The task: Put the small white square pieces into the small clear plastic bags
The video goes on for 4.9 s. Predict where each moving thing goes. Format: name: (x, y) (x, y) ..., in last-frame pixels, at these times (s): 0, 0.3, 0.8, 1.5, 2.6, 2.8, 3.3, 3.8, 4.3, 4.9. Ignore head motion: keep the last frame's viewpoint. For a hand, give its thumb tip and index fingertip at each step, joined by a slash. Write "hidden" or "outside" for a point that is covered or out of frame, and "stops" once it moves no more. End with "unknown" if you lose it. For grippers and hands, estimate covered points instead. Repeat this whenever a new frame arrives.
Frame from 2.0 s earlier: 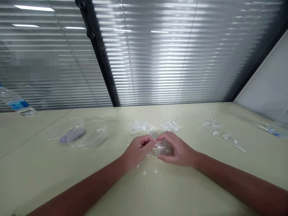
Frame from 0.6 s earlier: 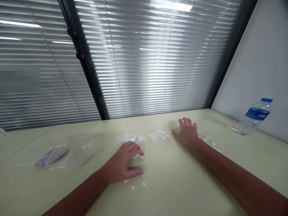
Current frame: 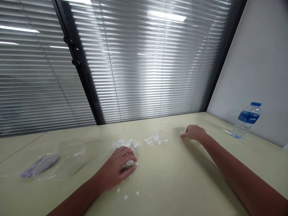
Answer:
small clear plastic bag: (184, 132) (182, 125) (180, 130) (183, 129) (145, 162) (146, 162) (145, 162) (145, 161) (143, 163) (142, 165)
small white square pieces: (130, 163) (130, 163) (130, 164) (131, 164) (130, 164) (130, 164) (127, 165) (126, 164) (137, 163) (138, 164)
left hand: (134, 166)/(136, 163) (133, 165)/(135, 163) (133, 165)/(135, 164) (133, 166)/(135, 164) (121, 181)/(120, 166) (126, 166)/(119, 167) (122, 170)/(121, 165) (123, 163)/(119, 166) (137, 159)/(133, 166) (137, 162)/(133, 169)
right hand: (183, 135)/(187, 134) (180, 123)/(178, 123) (178, 130)/(181, 128) (178, 129)/(181, 126) (144, 173)/(138, 155) (144, 172)/(138, 156) (143, 173)/(139, 156) (144, 172)/(139, 156) (143, 173)/(137, 154) (142, 175)/(136, 156)

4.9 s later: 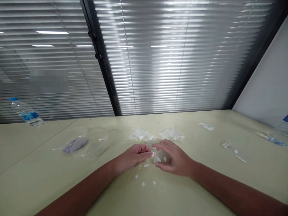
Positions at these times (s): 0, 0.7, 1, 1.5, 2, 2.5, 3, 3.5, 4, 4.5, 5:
small clear plastic bag: (160, 156) (160, 156) (160, 156) (160, 152) (161, 154) (164, 143) (161, 152) (160, 153) stops
left hand: (154, 153)/(148, 158) (155, 156)/(150, 160) (155, 157)/(150, 161) (150, 150)/(151, 155) (150, 149)/(151, 154) (151, 150)/(151, 155) (153, 154)/(151, 160) (154, 155)/(151, 161) (154, 156)/(151, 161) stops
right hand: (158, 166)/(152, 147) (157, 166)/(152, 148) (157, 167)/(151, 148) (159, 161)/(155, 144) (159, 163)/(155, 144) (163, 147)/(160, 137) (160, 159)/(154, 145) (160, 161)/(153, 149) (158, 161)/(153, 148) (158, 162)/(153, 151) (158, 162)/(153, 151)

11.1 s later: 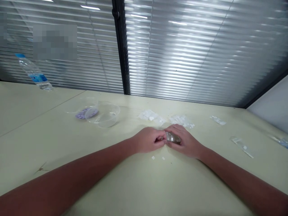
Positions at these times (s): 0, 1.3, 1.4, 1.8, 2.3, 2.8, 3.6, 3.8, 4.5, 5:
small clear plastic bag: (172, 137) (171, 137) (171, 137) (171, 136) (170, 136) (172, 138) (172, 131) stops
left hand: (164, 142)/(162, 144) (164, 142)/(160, 144) (164, 141)/(160, 144) (166, 139)/(163, 141) (165, 139)/(167, 139) (168, 145)/(174, 137) (161, 130)/(168, 130) (161, 128)/(167, 128) (161, 127)/(166, 127) (161, 128)/(162, 130)
right hand: (167, 142)/(164, 135) (168, 142)/(163, 133) (168, 142)/(163, 133) (168, 142)/(164, 130) (168, 143)/(163, 129) (168, 144)/(163, 128) (168, 136)/(169, 120) (168, 135)/(170, 120) (166, 140)/(167, 124) (168, 138)/(167, 124)

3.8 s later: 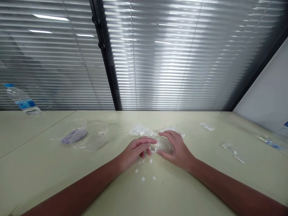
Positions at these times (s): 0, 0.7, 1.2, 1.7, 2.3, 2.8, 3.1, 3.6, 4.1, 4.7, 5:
left hand: (151, 144)/(157, 143) (150, 143)/(156, 143) (150, 144)/(153, 145) (140, 132)/(137, 139) (147, 150)/(148, 150) (145, 132)/(143, 140) (149, 136)/(144, 145) (147, 137)/(149, 142) (148, 150)/(147, 150) (148, 139)/(146, 144) (151, 138)/(145, 149)
right hand: (160, 151)/(159, 135) (158, 155)/(157, 138) (160, 154)/(157, 138) (160, 152)/(158, 136) (160, 154)/(157, 139) (159, 154)/(157, 139) (159, 156)/(156, 139) stops

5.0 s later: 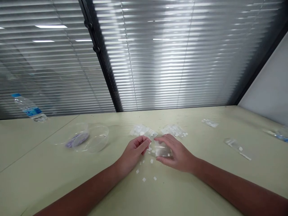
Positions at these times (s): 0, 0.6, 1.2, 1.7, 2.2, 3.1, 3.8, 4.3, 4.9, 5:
small clear plastic bag: (162, 150) (160, 152) (148, 138) (143, 129) stops
small clear plastic bag: hidden (210, 122) (210, 122) (210, 122) (204, 118) (170, 130) (177, 130) (166, 139) (162, 142) (161, 142)
small white square pieces: (150, 146) (157, 153) hidden hidden hidden hidden hidden hidden hidden hidden
left hand: (151, 139)/(145, 150) (157, 147)/(152, 157) (143, 137)/(144, 140) (133, 131)/(130, 127) (141, 141)/(144, 137) (140, 140)/(143, 134) (140, 140)/(143, 135) (152, 149)/(154, 146) (150, 148)/(152, 143) (149, 146)/(151, 141)
right hand: (159, 159)/(155, 140) (157, 161)/(153, 144) (159, 155)/(156, 137) (162, 145)/(160, 139) (199, 121)/(201, 115) (171, 135)/(169, 125) (174, 133)/(178, 128) (173, 141)/(170, 140) (167, 137)/(167, 142) (167, 137)/(167, 141)

